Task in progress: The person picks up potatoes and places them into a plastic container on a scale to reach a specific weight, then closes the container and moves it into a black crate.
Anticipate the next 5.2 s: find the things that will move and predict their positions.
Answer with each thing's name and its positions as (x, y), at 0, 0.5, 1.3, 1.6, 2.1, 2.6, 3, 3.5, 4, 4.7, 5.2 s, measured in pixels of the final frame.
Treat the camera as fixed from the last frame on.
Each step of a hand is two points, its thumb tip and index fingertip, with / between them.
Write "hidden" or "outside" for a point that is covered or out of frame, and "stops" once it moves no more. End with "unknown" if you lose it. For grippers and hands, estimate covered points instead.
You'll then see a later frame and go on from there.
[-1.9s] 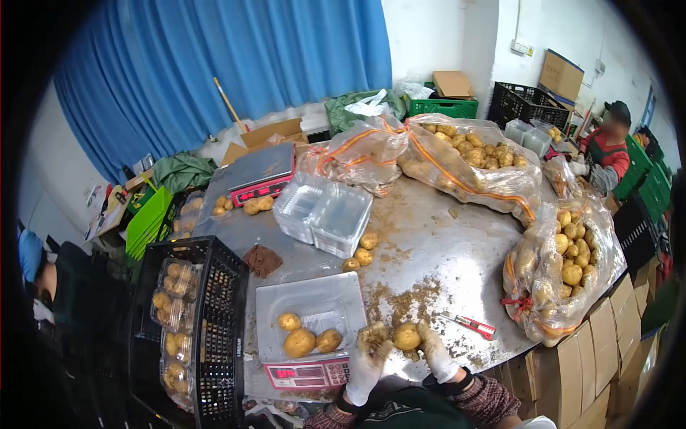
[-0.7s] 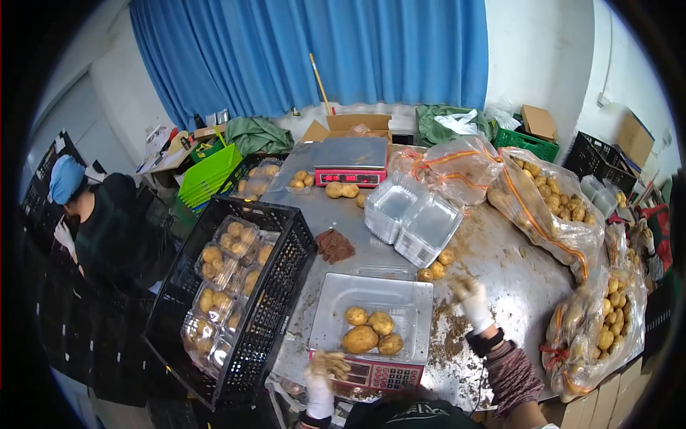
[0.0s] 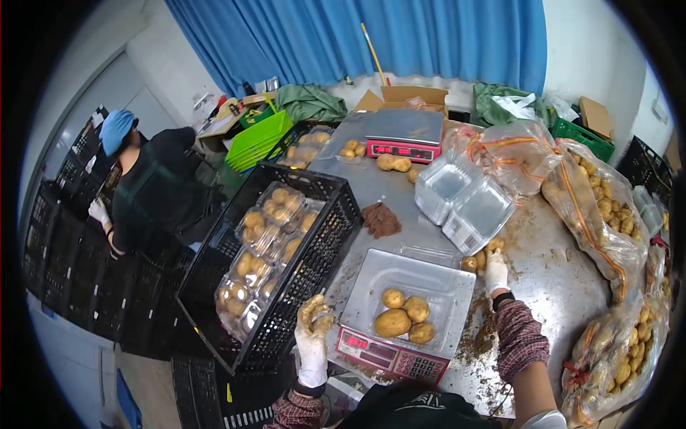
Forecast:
clear plastic clamshell container: (406, 316) (406, 316) (406, 316) (406, 316) (411, 318) (410, 314) (340, 260) (216, 259) (252, 265) (240, 261) (240, 261)
round yellow potato: (416, 309) (416, 309) (416, 309) (416, 309) (416, 309) (416, 306) (350, 246) hidden hidden hidden hidden
round brownish potato: (482, 260) (487, 318) (438, 314) (438, 316) (438, 316) (437, 316) (380, 272) hidden hidden hidden hidden
small brownish potato: (421, 334) (423, 331) (419, 334) (419, 334) (419, 334) (419, 333) (346, 293) hidden hidden hidden hidden
clear plastic clamshell container: hidden hidden hidden hidden hidden hidden hidden (457, 192) (443, 190) (388, 316) (410, 315)
small yellow potato: (468, 264) (468, 264) (468, 264) (468, 264) (468, 264) (468, 264) (468, 264) (468, 264) (468, 264) (468, 264) (505, 264)
left hand: (330, 319)/(319, 299) (449, 345)/(446, 322) (364, 319)/(366, 311) (329, 315)/(328, 302) (367, 329)/(370, 321) (369, 331)/(369, 326) (293, 309)/(299, 276) (205, 263)/(212, 257) (234, 269)/(229, 266) (360, 360)/(371, 340) (442, 364)/(446, 341)
right hand: (482, 271)/(489, 251) (510, 316)/(480, 311) (431, 327)/(449, 306) (465, 286)/(471, 270) (443, 348)/(444, 332) (438, 349)/(441, 336) (383, 330)/(391, 306) (443, 199)/(446, 198) (436, 237)/(436, 234) (511, 292)/(511, 271) (493, 262)/(493, 252)

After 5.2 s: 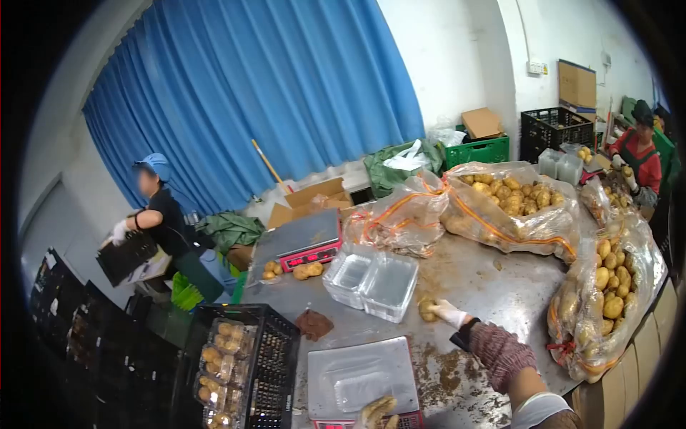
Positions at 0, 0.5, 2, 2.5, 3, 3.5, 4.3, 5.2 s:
small yellow potato: (429, 313) (474, 403) outside (378, 427) (368, 402) hidden hidden hidden
small oval potato: (427, 304) (453, 388) (411, 408) (384, 402) hidden hidden hidden hidden
left hand: (395, 418)/(386, 401) (464, 383)/(458, 374) (404, 406)/(415, 396) (367, 400)/(388, 398) (362, 406)/(359, 393) (359, 395)/(350, 380) (588, 349)/(590, 340) (548, 305)/(538, 301)
right hand: (421, 315)/(419, 306) (479, 416)/(473, 395) (412, 383)/(402, 393) (378, 404)/(377, 385) (402, 386)/(400, 373) (491, 386)/(491, 376) (608, 335)/(613, 337) (590, 300)/(595, 291)

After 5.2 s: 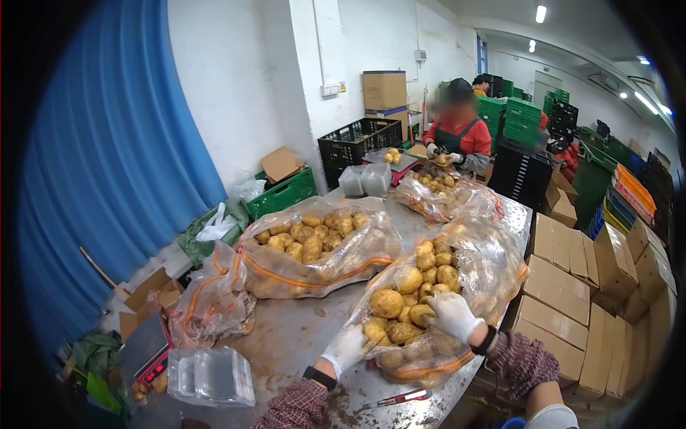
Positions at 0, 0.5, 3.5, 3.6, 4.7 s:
bright yellow oval potato: (422, 315) (407, 357) outside stops
left hand: (377, 344)/(365, 343) outside/(356, 390) outside outside outside
right hand: (427, 316)/(430, 305) (424, 384)/(404, 343) (416, 302)/(420, 288) (414, 324)/(422, 313) (427, 325)/(427, 317)

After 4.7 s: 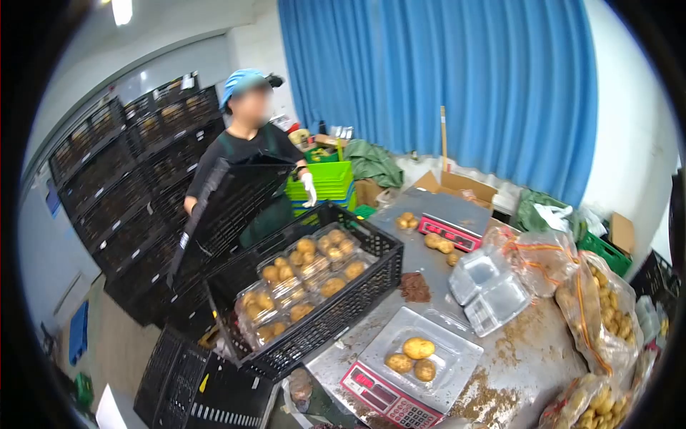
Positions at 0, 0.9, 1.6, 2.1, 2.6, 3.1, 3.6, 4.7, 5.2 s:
large oval potato: hidden hidden outside (497, 419) (489, 417) outside hidden hidden hidden
medium yellow oval potato: hidden hidden hidden hidden hidden hidden hidden (509, 428) (444, 412)
left hand: outside outside outside/(526, 412) (490, 417)/(496, 401) (494, 421)/(500, 399) (484, 424)/(490, 412) outside (531, 424)/outside (439, 395)/(447, 392)
right hand: outside/(594, 427) outside/(585, 424) outside/(547, 427) (500, 428)/(502, 412) outside/(488, 412) outside/(494, 418) unknown

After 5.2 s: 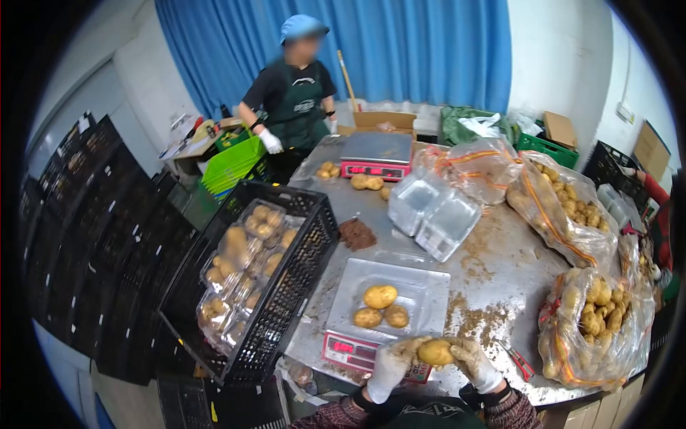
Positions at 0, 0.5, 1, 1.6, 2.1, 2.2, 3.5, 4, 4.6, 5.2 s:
medium yellow oval potato: (436, 352) (415, 326) (470, 335) stops
large long potato: hidden hidden hidden (593, 321) (598, 327) (589, 334) (551, 344) (514, 344) (509, 339) (476, 349)
dirt-speckled potato: hidden hidden hidden hidden hidden (544, 368) hidden (493, 329) stops
left hand: (419, 342)/(426, 335) (369, 328)/(368, 315) (484, 341)/(489, 330) (480, 341)/(475, 321) (559, 350)/(558, 333) (569, 347)/(565, 329) (546, 338)/(545, 329) (497, 329)/(507, 331) (516, 352)/(511, 318) (452, 332)/(472, 337)
right hand: (450, 350)/(438, 343) (452, 321)/(430, 315) (561, 358)/(567, 340) (588, 334)/(596, 317) (607, 337)/(605, 323) (596, 344)/(594, 327) (572, 350)/(571, 339) (528, 347)/(532, 329) (522, 352)/(520, 333) (491, 356)/(499, 332)

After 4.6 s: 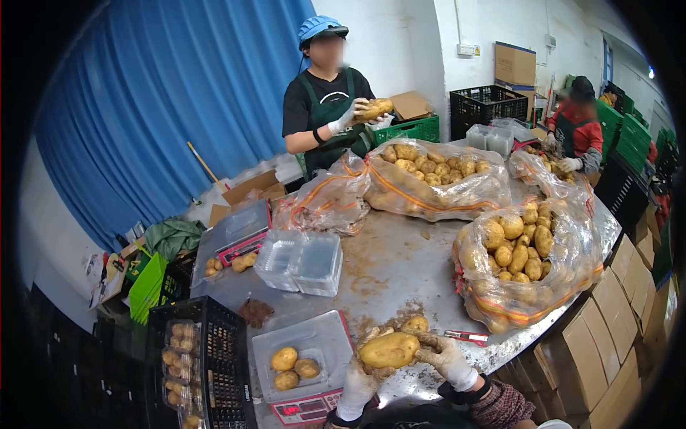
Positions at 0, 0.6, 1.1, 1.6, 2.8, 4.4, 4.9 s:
clear plastic clamshell container: (297, 368) (297, 368) (297, 368) (297, 368) (293, 365) (183, 424) (183, 424)
large long potato: (389, 351) (371, 369) (360, 370) (311, 354) (298, 356) hidden hidden
clear plastic clamshell container: hidden hidden hidden hidden hidden (262, 273) (292, 385)
left hand: (392, 364)/(378, 332) (346, 363)/(373, 356) (337, 364)/(363, 364) (316, 373)/(305, 362) (267, 395)/(268, 387) outside (258, 420)/(255, 390)
right hand: (413, 354)/(409, 334) (376, 374)/(372, 351) (367, 374)/(365, 354) (311, 360)/(314, 336) (321, 376)/(320, 356) (254, 276)/(259, 275) (365, 360)/(350, 349)

